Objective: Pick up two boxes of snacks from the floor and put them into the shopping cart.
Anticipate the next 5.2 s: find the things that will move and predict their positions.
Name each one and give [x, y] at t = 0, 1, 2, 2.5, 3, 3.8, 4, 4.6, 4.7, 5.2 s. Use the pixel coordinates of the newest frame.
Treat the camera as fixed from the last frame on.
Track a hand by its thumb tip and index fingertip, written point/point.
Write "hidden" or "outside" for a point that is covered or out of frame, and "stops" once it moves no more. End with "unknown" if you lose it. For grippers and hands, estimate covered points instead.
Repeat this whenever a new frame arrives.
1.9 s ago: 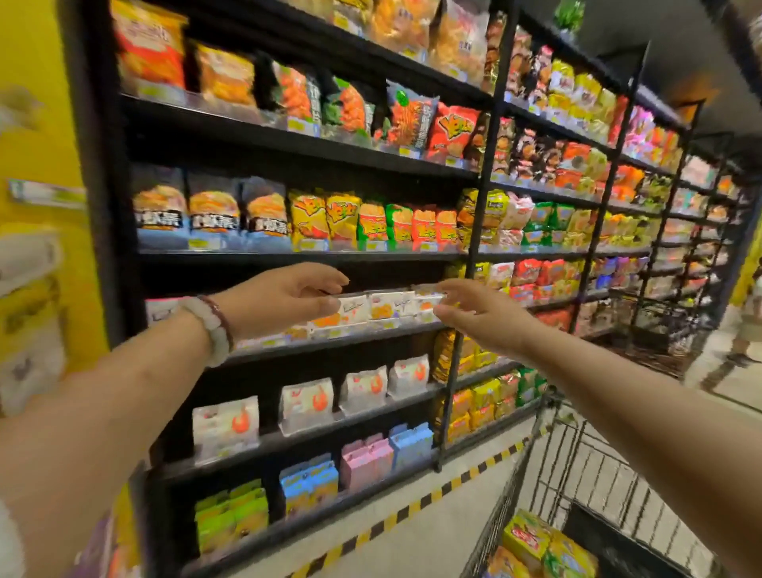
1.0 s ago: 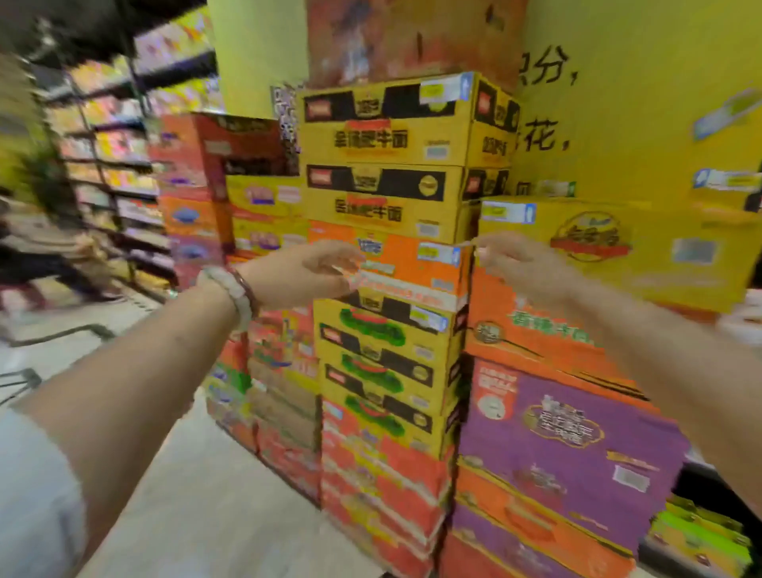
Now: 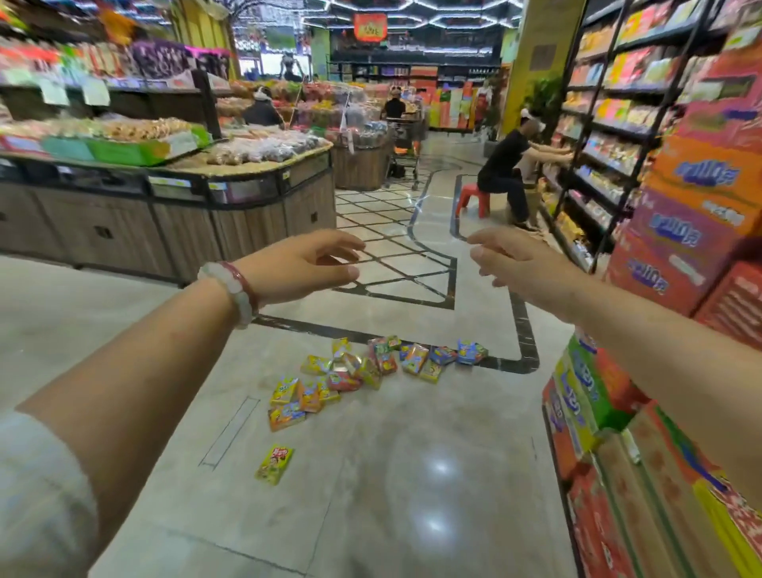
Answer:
yellow-green mushroom biscuit box: [275, 464] [275, 464] [276, 459] [261, 452] [265, 451] [256, 396] [248, 359] [231, 175] [235, 145] [254, 93]
orange and blue SpongeBob snack box: [287, 416] [287, 416] [283, 414] [283, 424] [285, 440] [285, 395] [286, 360] [294, 191] [301, 158] [339, 115]
left hand: [355, 267]/[366, 243] [245, 281]/[247, 272] [278, 459]/[264, 445] [267, 444]/[252, 451] [263, 447]/[248, 452] [257, 391]/[250, 395] [248, 354]/[240, 359] [233, 176]/[233, 173] [237, 148]/[239, 144] [270, 92]/[271, 91]
right hand: [461, 239]/[453, 234] [281, 274]/[279, 271] [284, 418]/[280, 413] [284, 429]/[282, 426] [281, 429]/[283, 427] [277, 383]/[279, 383] [278, 346]/[280, 347] [285, 172]/[289, 174] [290, 140]/[294, 143] [326, 94]/[334, 95]

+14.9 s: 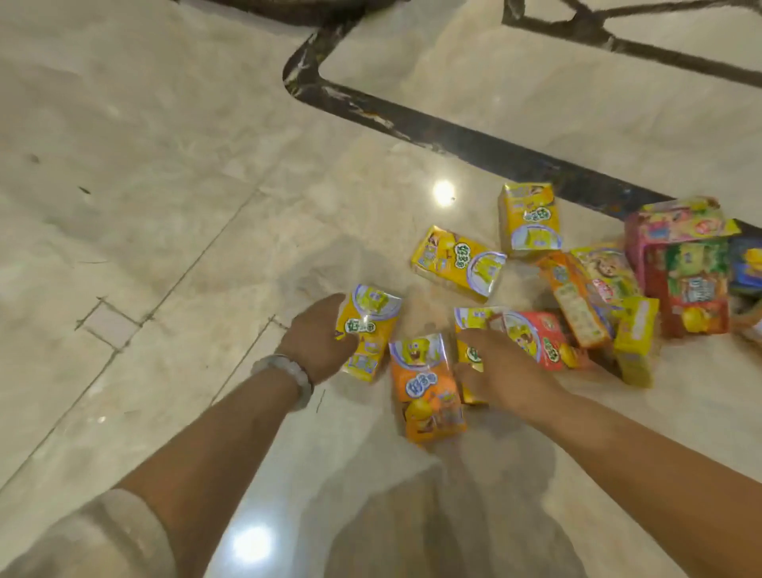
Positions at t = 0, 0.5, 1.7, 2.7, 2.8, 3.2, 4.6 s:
yellow SpongeBob snack box: [368, 330] [367, 339] outside hidden hidden hidden hidden
orange SpongeBob snack box: [426, 386] [419, 385] [539, 38] hidden hidden hidden hidden
left hand: [369, 326]/[348, 290] [378, 354]/[345, 303] outside unknown
right hand: [456, 359]/[459, 344] [411, 387]/[438, 335] outside unknown

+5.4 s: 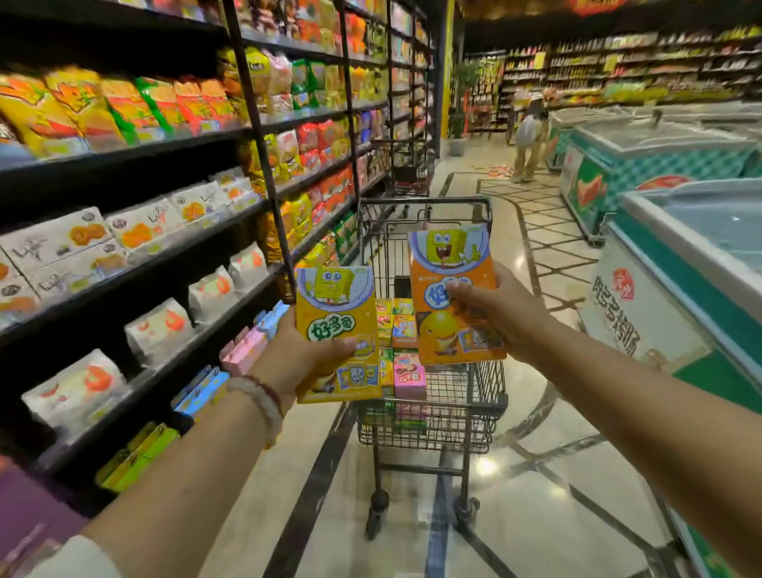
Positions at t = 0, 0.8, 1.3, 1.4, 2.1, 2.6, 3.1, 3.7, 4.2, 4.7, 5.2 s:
yellow SpongeBob snack box: [338, 334] [382, 338] [388, 349] [386, 352] [378, 359] [377, 352] [377, 328] hidden hidden hidden hidden
orange SpongeBob snack box: [456, 296] [429, 338] [422, 358] [419, 364] [413, 362] [410, 360] [406, 343] hidden hidden hidden hidden
left hand: [357, 344]/[334, 311] [394, 342]/[376, 335] [378, 342]/[369, 340] [377, 347]/[372, 343] [388, 360]/[384, 363] [393, 353]/[384, 354] [383, 304]/[380, 298] [330, 173]/[335, 149] [248, 162]/[248, 122] outside unknown
right hand: [446, 284]/[451, 266] [421, 332]/[428, 333] [416, 353]/[421, 353] [413, 358]/[420, 359] [407, 352]/[421, 354] [406, 354]/[417, 350] [407, 314]/[415, 310] [361, 178]/[355, 159] [290, 153]/[264, 132] [60, 243]/outside unknown

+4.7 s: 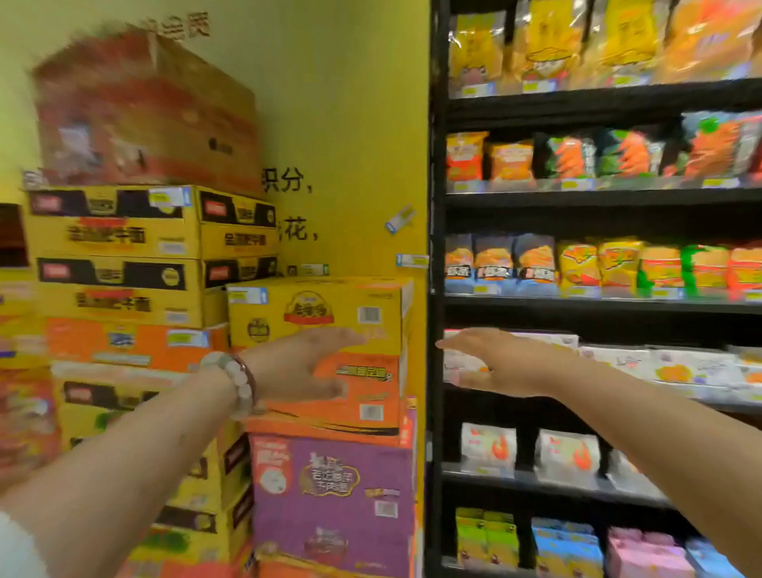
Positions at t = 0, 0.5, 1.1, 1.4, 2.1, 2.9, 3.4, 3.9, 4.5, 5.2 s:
left hand: [335, 382]/[356, 329] outside unknown
right hand: [431, 375]/[415, 335] outside outside unknown

